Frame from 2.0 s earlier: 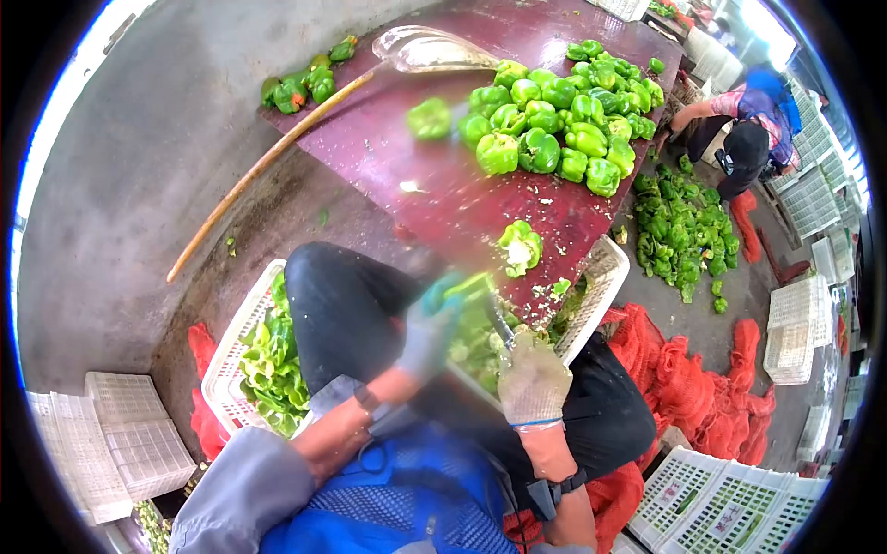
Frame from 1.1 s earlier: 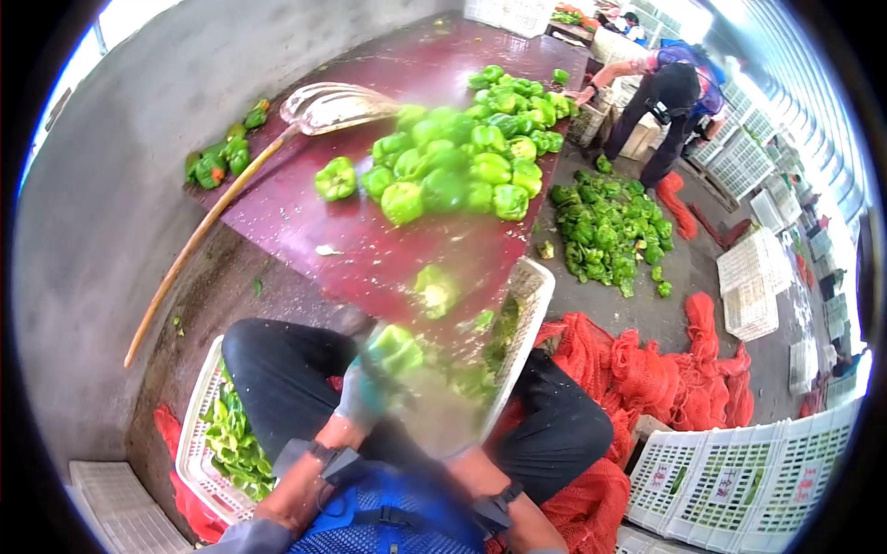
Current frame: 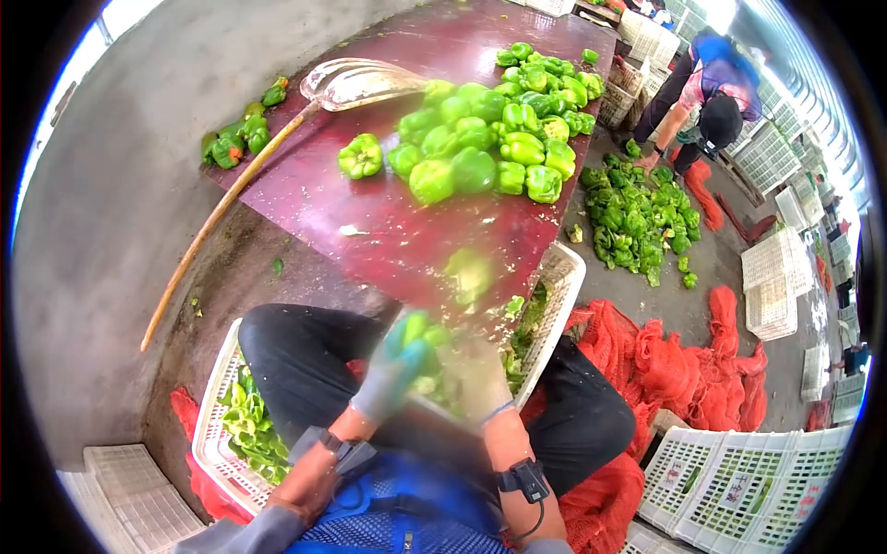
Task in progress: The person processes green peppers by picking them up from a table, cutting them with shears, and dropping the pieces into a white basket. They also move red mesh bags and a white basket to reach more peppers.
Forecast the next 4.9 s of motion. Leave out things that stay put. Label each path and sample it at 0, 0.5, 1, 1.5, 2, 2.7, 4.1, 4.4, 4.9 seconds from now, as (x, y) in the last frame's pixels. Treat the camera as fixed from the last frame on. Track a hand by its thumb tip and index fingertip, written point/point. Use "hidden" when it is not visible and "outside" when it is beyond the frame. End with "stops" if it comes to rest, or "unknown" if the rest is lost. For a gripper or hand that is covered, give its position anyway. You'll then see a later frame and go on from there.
curved knife: hidden (455, 231) (489, 255) (460, 278) (510, 279) (523, 314) hidden (524, 296) (536, 274)
green pepper half: (423, 334) (218, 347) hidden hidden hidden hidden hidden hidden hidden
green pepper half with core: (468, 276) (462, 273) (454, 296) (454, 320) (479, 308) (477, 328) (477, 345) (486, 340) (452, 258)
left hand: (421, 339)/(420, 311) (208, 332)/(211, 313) (351, 356)/(344, 325) (452, 337)/(454, 306) (479, 326)/(472, 294) (474, 358)/(479, 327) (462, 342)/(483, 317) (472, 335)/(486, 316) (432, 315)/(432, 287)
right hand: (445, 336)/(449, 331) (474, 258)/(482, 258) (471, 298)/(488, 288) (469, 324)/(478, 309) (491, 313)/(500, 314) (499, 324)/(504, 323) (490, 320)/(490, 327) (496, 310)/(498, 306) (508, 281)/(517, 271)

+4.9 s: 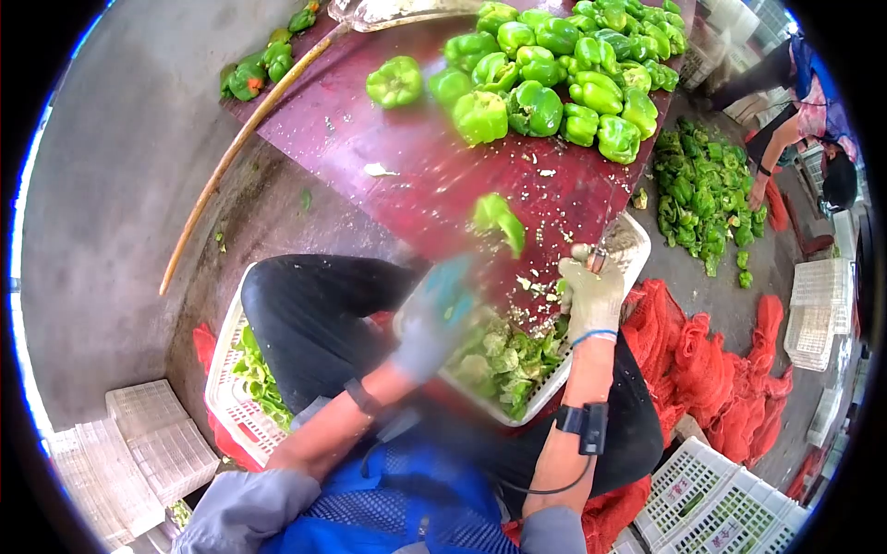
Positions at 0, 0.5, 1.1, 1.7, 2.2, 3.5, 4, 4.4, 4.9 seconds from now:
curved knife: (599, 255) (554, 186) hidden hidden hidden hidden (477, 322) (516, 326) (497, 327)
green pepper half with core: (498, 222) (498, 222) (492, 179) (560, 218) (469, 296) (436, 346) (197, 338) hidden hidden
left hand: (463, 292)/(467, 257) (457, 224)/(462, 190) (409, 240)/(408, 213) (421, 250)/(423, 224) (433, 286)/(470, 285) (446, 371)/(455, 295) (213, 366)/(193, 320) (232, 348)/(210, 329) (280, 397)/(260, 371)
right hand: (563, 256)/(575, 245) (539, 223)/(549, 217) (497, 186)/(507, 180) (562, 214)/(567, 218) (491, 330)/(493, 309) (475, 345)/(478, 344) (441, 351)/(448, 341) (485, 345)/(495, 343) (478, 337)/(483, 337)

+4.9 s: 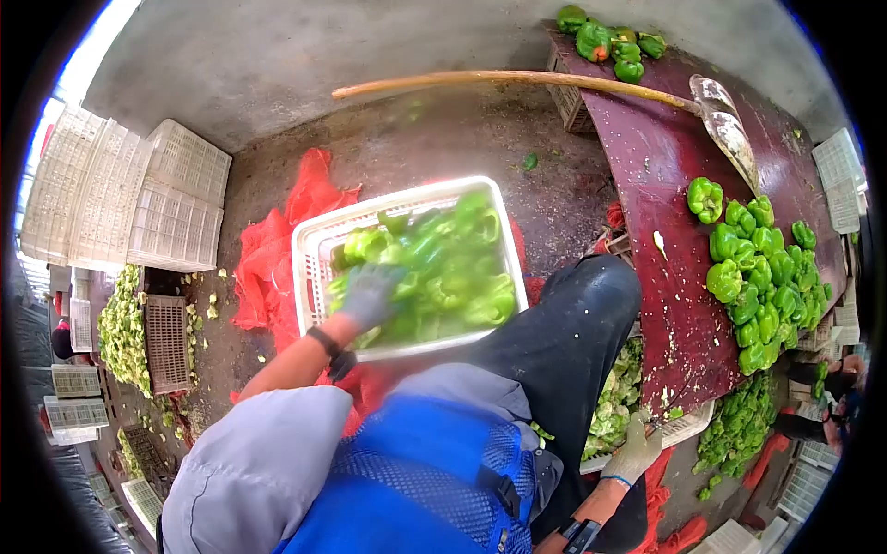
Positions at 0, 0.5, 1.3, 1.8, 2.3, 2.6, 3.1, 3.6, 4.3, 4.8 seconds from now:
curved knife: (656, 415) (655, 411) (655, 425) (650, 425) (695, 389) (705, 350) (704, 370) (713, 379) (722, 388) (723, 386)
long green bell pepper: (704, 199) (704, 199) (704, 199) (714, 218) (681, 321) (667, 333) (657, 339) (673, 281) (686, 180) (682, 168)
left hand: (405, 307)/(405, 268) (379, 308)/(375, 291) (721, 180)/(715, 152) (725, 233)/(719, 208) (680, 343)/(684, 300) (656, 349)/(682, 303) (651, 357)/(682, 310) (690, 309)/(699, 258) (704, 193)/(719, 158) (725, 248)/(737, 255)
right hand: (639, 411)/(640, 414) (639, 400)/(641, 406) (644, 415)/(646, 415) (642, 415)/(645, 414) (692, 374)/(693, 371) (681, 361)/(702, 352) (681, 372)/(685, 361) (679, 327)/(684, 317) (706, 385)/(706, 383) (707, 385)/(708, 383)

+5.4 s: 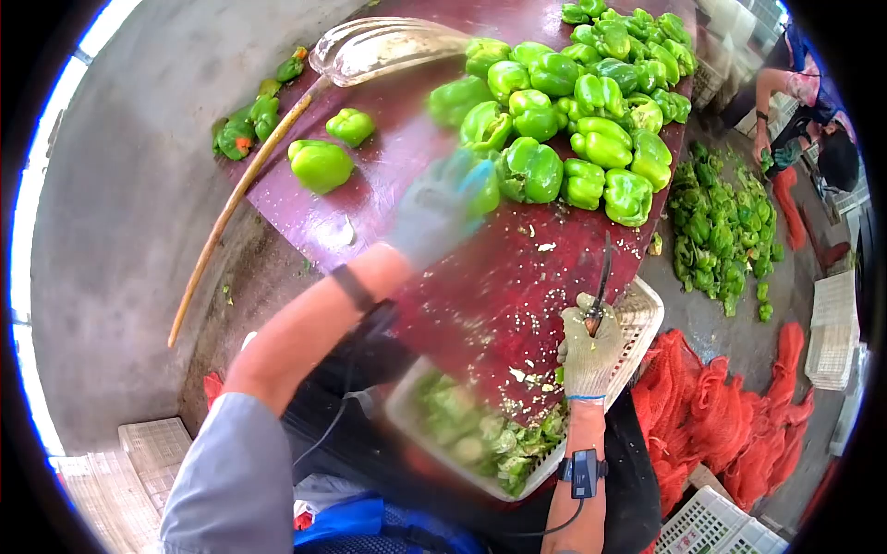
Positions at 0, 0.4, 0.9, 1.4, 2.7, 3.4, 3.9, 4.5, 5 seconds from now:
curved knife: (601, 284) (601, 283) (582, 279) (450, 375) (487, 326) (470, 382) (464, 432) (511, 402) (485, 364)
light green bell pepper: (478, 190) (462, 215) (446, 321) (428, 326) (403, 341) (436, 376) (437, 394) (433, 383) (434, 385)
left hand: (474, 213)/(485, 163) (465, 204)/(466, 192) (443, 309)/(454, 292) (424, 334)/(407, 303) (369, 332)/(404, 318) (442, 396)/(456, 375) (421, 389)/(437, 369) (409, 379)/(427, 347) (429, 385)/(443, 357)
right hand: (571, 310)/(582, 298) (572, 309)/(583, 296) (557, 314)/(567, 308) (444, 379)/(452, 367) (456, 366)/(472, 358) (454, 386)/(459, 372) (458, 430)/(468, 432) (477, 438)/(497, 432) (461, 404)/(478, 398)

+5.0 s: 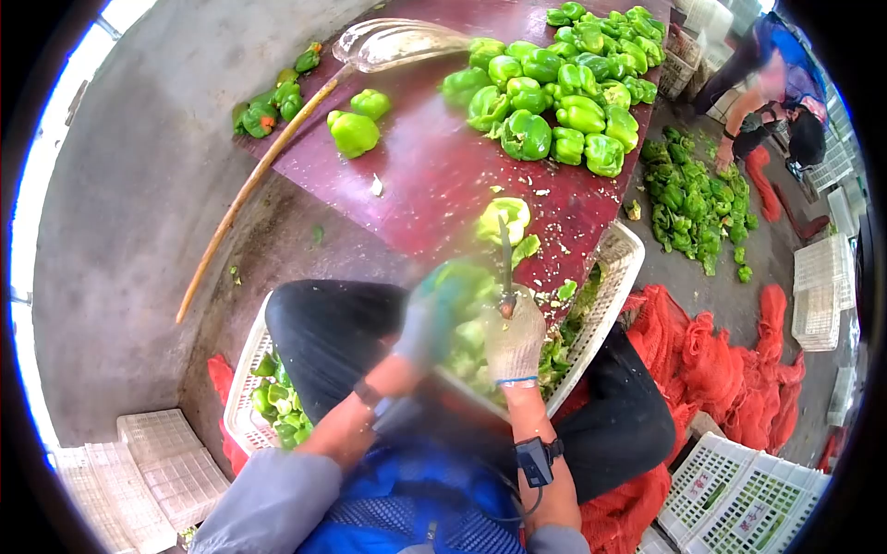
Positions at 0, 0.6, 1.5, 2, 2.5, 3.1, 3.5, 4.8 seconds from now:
curved knife: (506, 266) (512, 259) (522, 248) (494, 306) (552, 294) (571, 307) (514, 387) (545, 319)
pale green pepper half: (503, 222) (507, 211) (487, 303) (469, 374) (473, 353) (477, 346) stops
left hand: (464, 280)/(471, 262) (424, 230)/(430, 202) (233, 361)/(218, 340) (442, 369)/(460, 332) (461, 381)/(471, 341) (463, 393)/(476, 377) (466, 387)/(482, 372) (494, 385)/(513, 370)
right hand: (488, 303)/(501, 297) (479, 221)/(504, 212) (503, 296)/(489, 284) (475, 369)/(474, 337) (519, 328)/(532, 322) (550, 331)/(560, 338) (515, 383)/(515, 364) (528, 360)/(530, 358)

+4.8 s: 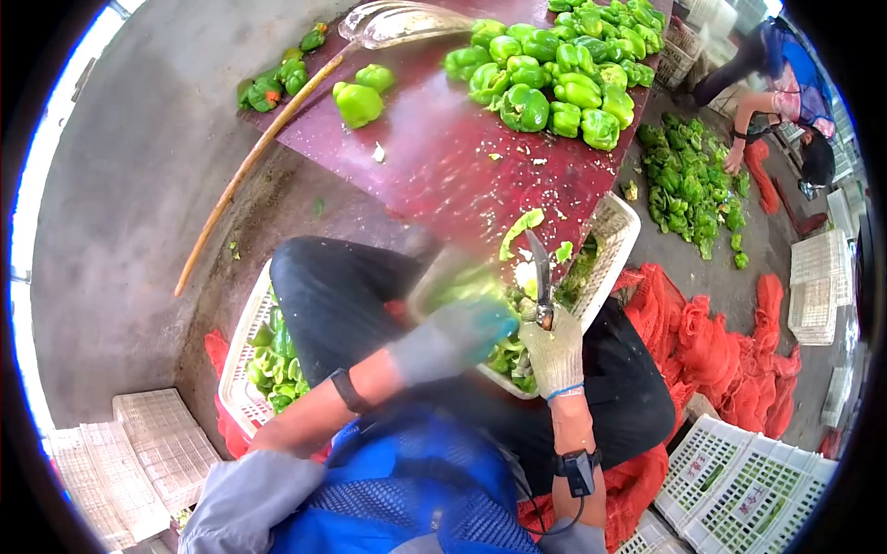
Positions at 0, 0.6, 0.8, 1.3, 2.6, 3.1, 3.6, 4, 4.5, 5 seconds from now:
curved knife: (542, 277) (571, 270) (571, 272) (570, 276) hidden (561, 236) (566, 265) (569, 289) (570, 287) (575, 212)
pale green pepper half: (478, 292) (452, 196) (452, 155) (460, 149) (490, 282) (295, 244) hidden hidden hidden hidden
dark green bell pepper: (524, 109) (524, 109) (524, 109) (524, 109) (524, 109) (524, 109) (524, 109) (524, 109) (528, 116) (490, 164)
green pepper strip: (518, 230) (518, 230) (518, 230) (518, 230) (518, 230) (522, 229) (491, 269) stops
left hand: (491, 338)/(511, 321) (447, 198)/(450, 185) (418, 174)/(413, 146) (457, 167)/(460, 135) (494, 295)/(500, 281) (315, 253)/(302, 210) (260, 316)/(238, 295) (364, 148)/(376, 116) (538, 106)/(543, 106) (498, 158)/(490, 137)
right hand: (525, 318)/(527, 316) (551, 292)/(550, 296) (551, 297)/(550, 299) (546, 303)/(550, 303) (515, 321)/(517, 293) (553, 236)/(563, 228) (502, 287)/(518, 279) (554, 287)/(567, 280) (564, 284)/(574, 270) (548, 236)/(562, 229)

